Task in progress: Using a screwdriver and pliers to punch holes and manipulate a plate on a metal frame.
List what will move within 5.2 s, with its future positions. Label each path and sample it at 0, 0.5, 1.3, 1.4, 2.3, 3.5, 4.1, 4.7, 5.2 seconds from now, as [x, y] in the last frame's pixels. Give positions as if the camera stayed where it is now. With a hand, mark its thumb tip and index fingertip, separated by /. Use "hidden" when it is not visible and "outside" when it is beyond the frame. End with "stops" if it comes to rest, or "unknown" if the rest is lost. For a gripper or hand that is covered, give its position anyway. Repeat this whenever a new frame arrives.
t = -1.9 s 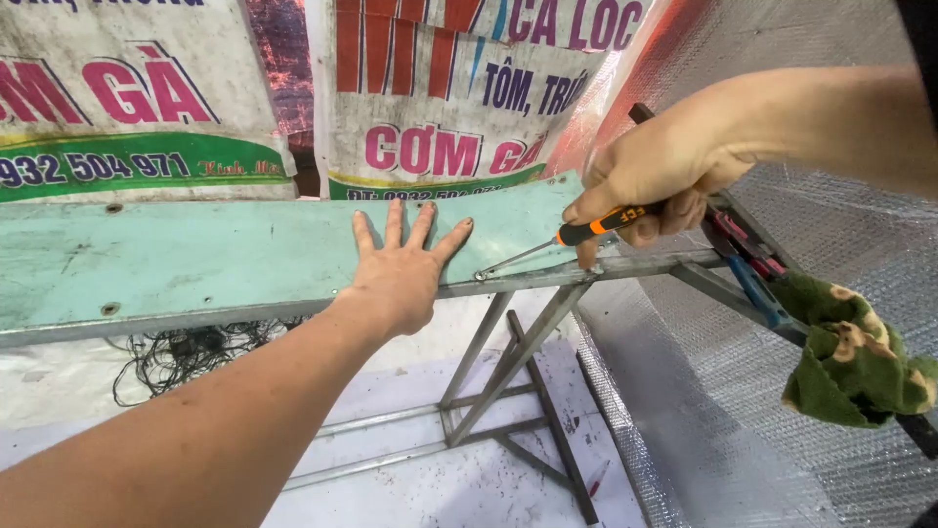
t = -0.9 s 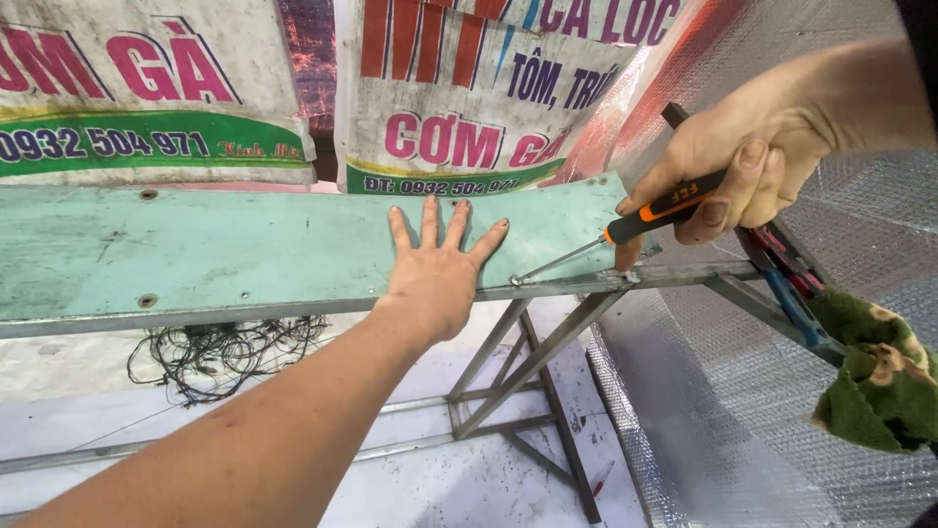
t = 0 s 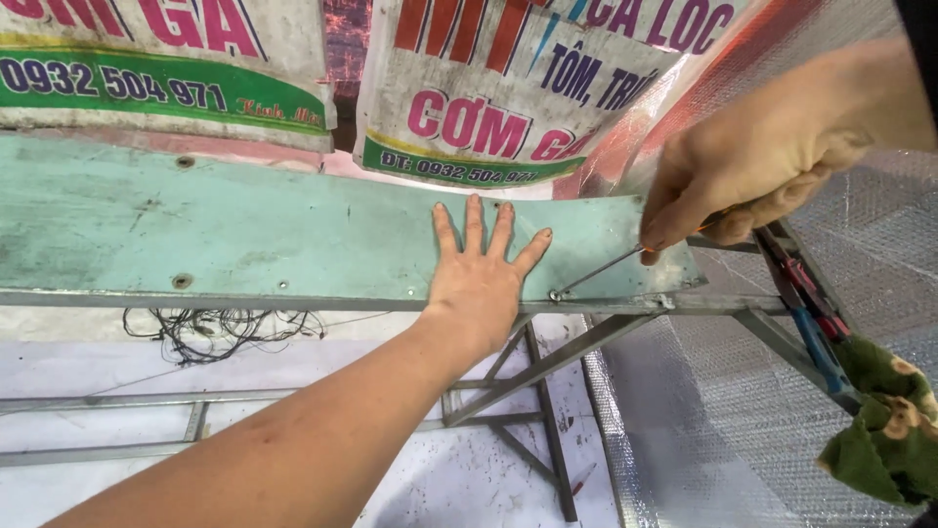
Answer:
orange and black screwdriver: [657, 242] [648, 250] [700, 281] [700, 280] [690, 264] [687, 260] [654, 266] [656, 278] [676, 282]
left hand: [496, 314]/[548, 230] [493, 316]/[557, 234] [475, 298]/[558, 236] stops
right hand: [654, 243]/[659, 278] [665, 245]/[691, 259] [696, 277]/[684, 304] [692, 270]/[686, 308] [686, 259]/[675, 297] [664, 258]/[669, 299] [650, 266]/[693, 304] [669, 282]/[709, 284] [681, 294]/[679, 277]

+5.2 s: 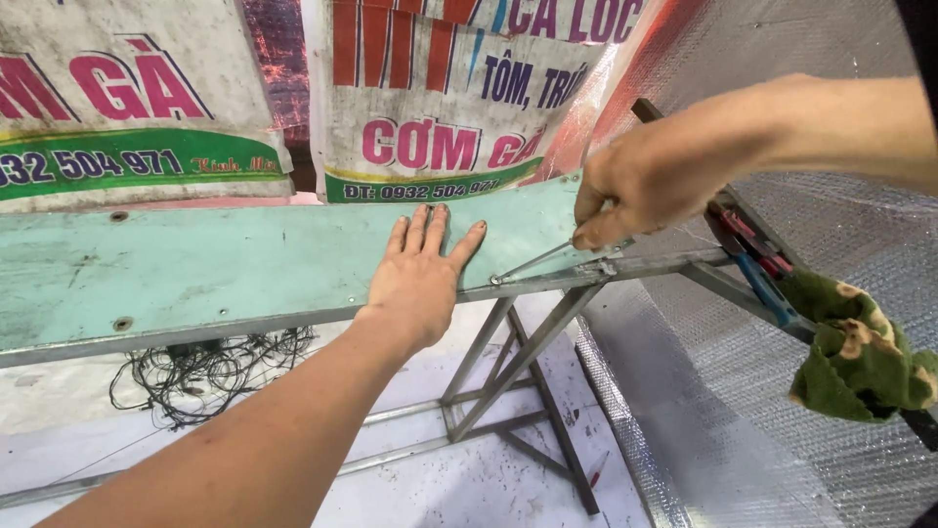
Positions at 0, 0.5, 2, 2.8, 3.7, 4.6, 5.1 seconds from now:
orange and black screwdriver: [579, 239] [531, 200] [543, 187] [613, 257] [604, 233] [597, 227] [582, 210]
right hand: [579, 247]/[587, 235] [545, 222]/[533, 200] [569, 177]/[588, 191] [612, 251]/[626, 293] [585, 231]/[609, 278] [579, 222]/[604, 269] [559, 215]/[600, 253]

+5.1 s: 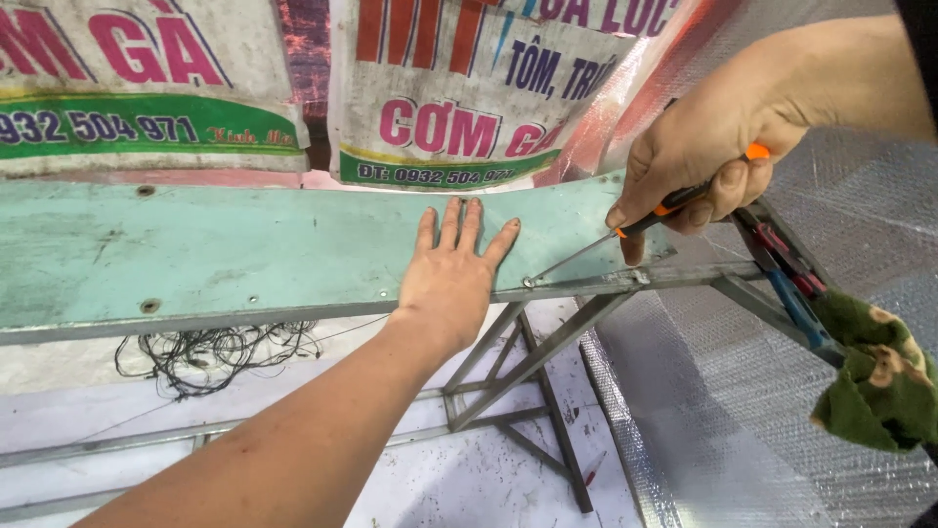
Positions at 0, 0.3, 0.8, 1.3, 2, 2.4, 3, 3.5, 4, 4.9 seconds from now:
orange and black screwdriver: [638, 224] [599, 209] [592, 220] [641, 279] [598, 381] [685, 420] [763, 449] [716, 221] [708, 245] [712, 280]
left hand: [452, 294]/[515, 219] [470, 299]/[513, 218] [471, 304]/[516, 219] [466, 286]/[517, 228] [450, 290]/[516, 221] [597, 316]/[599, 209] [581, 315]/[606, 233] [601, 319]/[593, 221] [568, 334]/[577, 240] [580, 326]/[573, 234]
right hand: [613, 228]/[650, 270] [584, 220]/[632, 226] [604, 238]/[595, 217] [648, 296]/[635, 299] [612, 399]/[579, 385] [697, 435]/[670, 419] [785, 464]/[759, 453] [700, 236]/[695, 236] [721, 262]/[726, 250] [708, 233]/[721, 186]

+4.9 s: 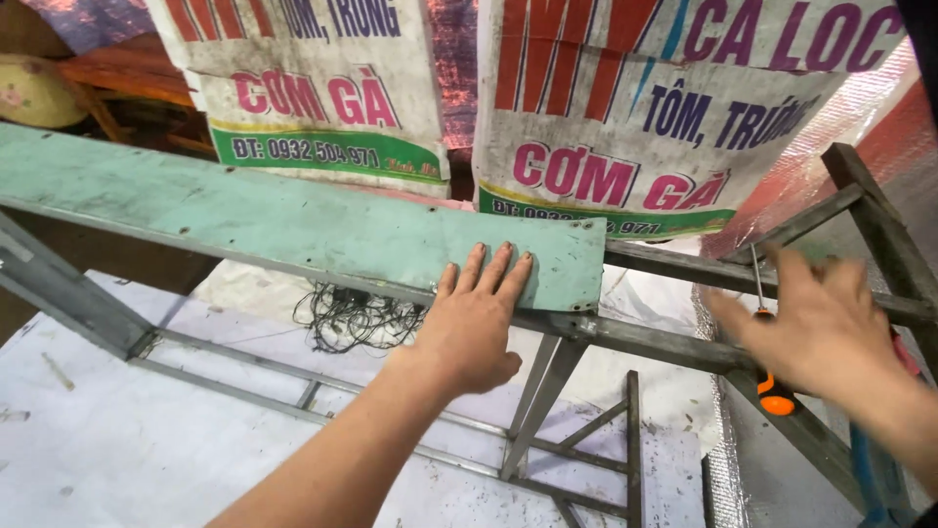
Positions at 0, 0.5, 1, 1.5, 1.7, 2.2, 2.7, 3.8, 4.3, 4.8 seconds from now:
left hand: [511, 356]/[526, 257] [519, 359]/[523, 263] [520, 360]/[523, 267] [518, 364]/[524, 266] [518, 361]/[522, 265] [462, 302]/[458, 290] [397, 213]/[405, 208] [455, 185]/[446, 198] [480, 198]/[461, 200] [467, 177]/[458, 191]
right hand: [703, 289]/[770, 239] [528, 246]/[536, 216] [531, 250]/[542, 223] [532, 251]/[541, 227] [534, 253]/[542, 228] [480, 224]/[495, 207] [474, 196]/[504, 206] [495, 166]/[486, 206] [394, 246]/[497, 184] [393, 275]/[494, 194]

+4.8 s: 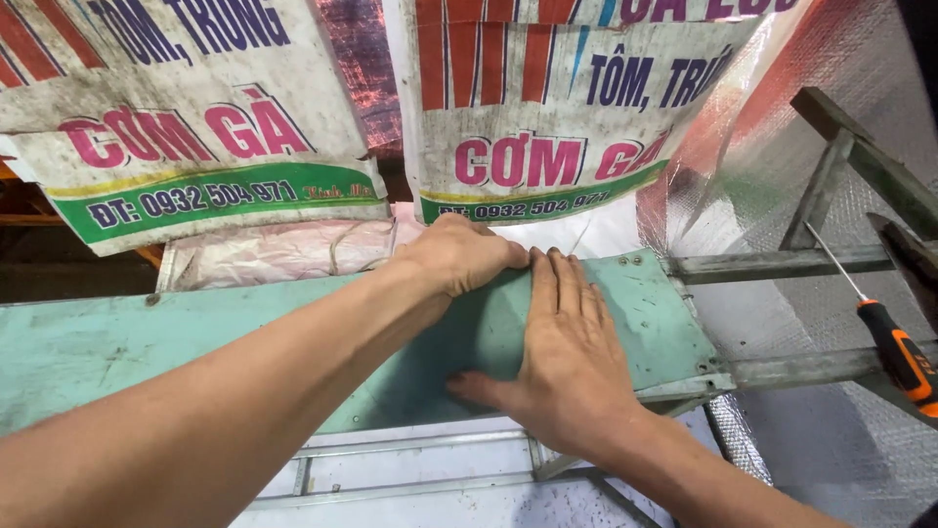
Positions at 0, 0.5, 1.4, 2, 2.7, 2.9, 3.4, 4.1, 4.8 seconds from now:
left hand: [534, 255]/[505, 262] [529, 264]/[496, 264] [456, 311]/[421, 279] [571, 415]/[400, 321] [497, 274]/[452, 242] [513, 273]/[469, 268] [463, 211]/[464, 243] [588, 379]/[434, 306] [589, 367]/[450, 288]
right hand: [450, 386]/[544, 253] [457, 376]/[537, 259] [551, 232]/[618, 281] [525, 209]/[588, 271] [522, 210]/[587, 272] [531, 233]/[564, 283] [487, 229]/[509, 270] [428, 273]/[478, 254] [425, 271]/[481, 242]

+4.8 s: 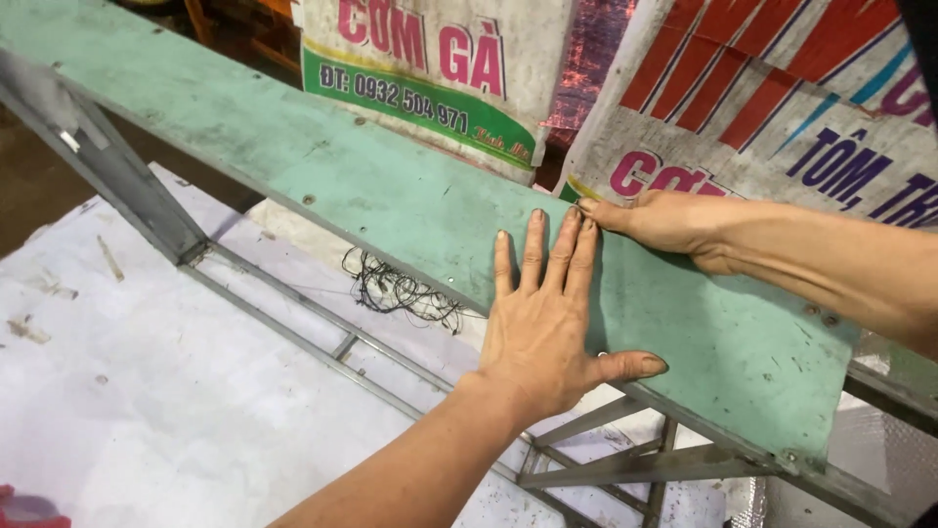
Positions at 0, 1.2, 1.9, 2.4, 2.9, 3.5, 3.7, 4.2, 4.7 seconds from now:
left hand: [662, 364]/[588, 220] [665, 246]/[620, 243] [682, 268]/[620, 228] [669, 263]/[609, 228] [667, 264]/[623, 230] [637, 226]/[609, 222] [638, 219]/[608, 215] [640, 216]/[594, 205] [634, 193]/[613, 222]
right hand: [574, 199]/[625, 216] [719, 356]/[786, 292] [704, 352]/[759, 312] [560, 337]/[675, 251] [564, 383]/[674, 257] [588, 395]/[669, 259] [591, 397]/[659, 260] [586, 397]/[661, 253] [591, 389]/[654, 255]

